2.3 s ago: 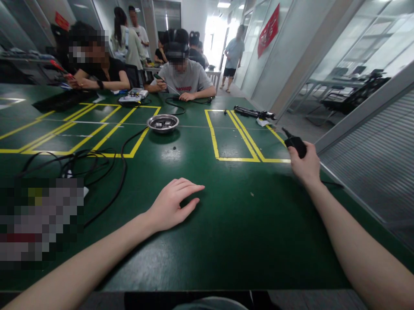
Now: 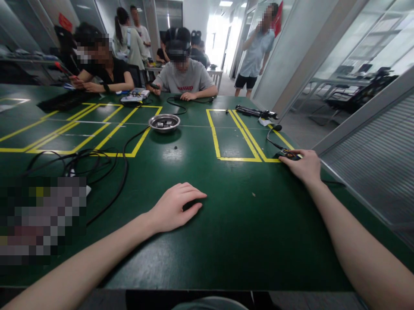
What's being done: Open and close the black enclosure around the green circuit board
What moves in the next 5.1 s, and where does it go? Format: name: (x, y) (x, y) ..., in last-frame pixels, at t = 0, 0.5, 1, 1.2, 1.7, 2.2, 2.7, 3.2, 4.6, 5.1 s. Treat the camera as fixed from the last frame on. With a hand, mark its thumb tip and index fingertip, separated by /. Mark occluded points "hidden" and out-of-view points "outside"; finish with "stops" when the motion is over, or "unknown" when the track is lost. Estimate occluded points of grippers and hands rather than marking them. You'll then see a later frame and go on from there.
black enclosure base: (285, 158) (261, 173) (227, 194) (217, 226) (218, 224) (215, 223) (212, 214) (211, 211) (210, 204) (211, 205)
green circuit board with black power cord: (290, 155) (266, 167) (230, 186) (215, 212) (216, 206) (214, 202) (212, 198) (210, 195) (210, 201) (211, 201)
left hand: (200, 205)/(207, 200) (202, 207)/(209, 204) (202, 205)/(210, 195) (212, 224)/(207, 208) (205, 220)/(207, 196) (201, 215)/(209, 197) (198, 200)/(202, 192) (192, 196)/(193, 197) (193, 202)/(191, 206) (195, 200)/(191, 207)

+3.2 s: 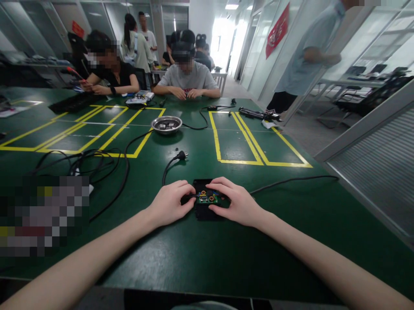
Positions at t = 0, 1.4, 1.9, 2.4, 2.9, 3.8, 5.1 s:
black enclosure lid: (203, 183) (206, 184) (206, 184) (205, 185) (208, 187) (208, 191) (208, 197)
left hand: (192, 198)/(193, 199) (193, 204)/(190, 208) (195, 202)/(191, 209) (193, 189)/(194, 188) (194, 189)/(195, 191) (194, 192)/(196, 194) (195, 200)/(196, 197)
right hand: (213, 206)/(205, 191) (224, 198)/(230, 206) (222, 198)/(229, 205) (219, 187)/(217, 186) (218, 190)/(221, 188) (218, 191)/(218, 190) (219, 206)/(219, 201)

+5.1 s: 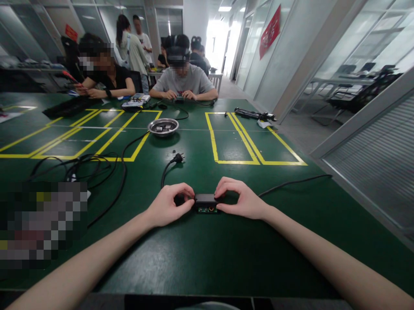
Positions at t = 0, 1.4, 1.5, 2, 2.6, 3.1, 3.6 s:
black enclosure base: (207, 209) (206, 208) (206, 208) (207, 207) (208, 205) (208, 205) (204, 200)
green circuit board with black power cord: (206, 208) (206, 205) (206, 206) (208, 205) (207, 202) (207, 201) (205, 197)
left hand: (193, 202)/(194, 199) (199, 208)/(197, 202) (200, 209)/(197, 204) (206, 211)/(199, 204) (205, 209)/(202, 197) (204, 201)/(205, 200) (202, 204)/(201, 196)
right hand: (216, 206)/(217, 202) (211, 207)/(202, 200) (210, 209)/(203, 201) (208, 210)/(204, 200) (209, 206)/(201, 194) (216, 201)/(202, 193) (210, 203)/(205, 195)

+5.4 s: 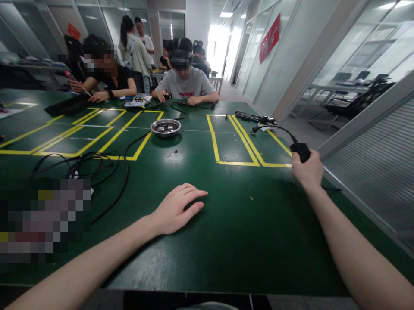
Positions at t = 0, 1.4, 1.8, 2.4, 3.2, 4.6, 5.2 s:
black enclosure lid: hidden (288, 161) hidden hidden hidden (203, 182) (203, 179)
black enclosure base: hidden (285, 169) (283, 164) (261, 185) (214, 231) (207, 214) (207, 208)
green circuit board with black power cord: hidden (286, 165) (290, 160) (263, 176) (213, 208) (210, 198) (207, 194)
left hand: (202, 204)/(208, 197) (204, 206)/(211, 202) (204, 206)/(210, 203) (206, 209)/(210, 208) (206, 223)/(207, 200) (195, 198)/(203, 190) (194, 194)/(202, 186)

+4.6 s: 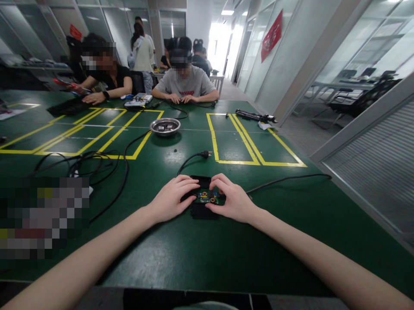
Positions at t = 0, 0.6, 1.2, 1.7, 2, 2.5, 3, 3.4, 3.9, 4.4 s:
black enclosure base: (205, 213) (205, 207) (205, 207) (203, 204) (203, 203) (203, 205) (203, 197) (202, 198) (202, 195) (202, 191)
green circuit board with black power cord: (208, 197) (206, 193) (204, 189) (202, 189) (203, 188) (202, 201) (202, 193) (202, 194) (202, 192) (202, 189)
left hand: (194, 197)/(202, 189) (192, 193)/(201, 185) (190, 188)/(190, 189) (188, 189)/(188, 191) (188, 187)/(189, 188) (184, 198)/(185, 201) (185, 193)/(185, 196) (185, 192)/(187, 194) (187, 191)/(190, 192) (187, 189)/(189, 191)
right hand: (208, 205)/(211, 194) (208, 200)/(214, 193) (217, 192)/(219, 192) (212, 199)/(219, 195) (213, 192)/(218, 192) (219, 199)/(218, 202) (218, 193)/(217, 195) (217, 190)/(220, 198) (216, 189)/(213, 194) (214, 186)/(212, 189)

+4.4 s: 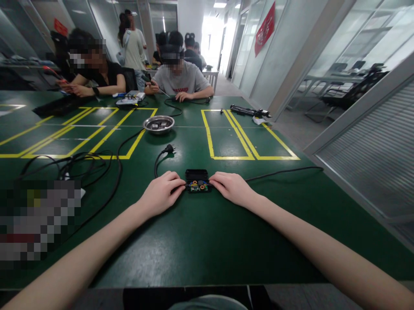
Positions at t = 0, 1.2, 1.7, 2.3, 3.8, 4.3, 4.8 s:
black enclosure lid: (197, 175) (198, 174) (201, 174) (200, 173) (200, 179) (199, 182) (199, 184)
left hand: (183, 187)/(185, 189) (183, 180)/(189, 175) (184, 180)/(192, 173) (183, 180)/(191, 174) (185, 181)/(190, 179) (186, 185)/(189, 184) (186, 185)/(190, 184)
right hand: (210, 182)/(208, 186) (213, 177)/(208, 178) (212, 178)/(211, 176) (212, 176)/(211, 175) (211, 181)/(213, 183) (212, 190)/(213, 187) (212, 192)/(211, 185)

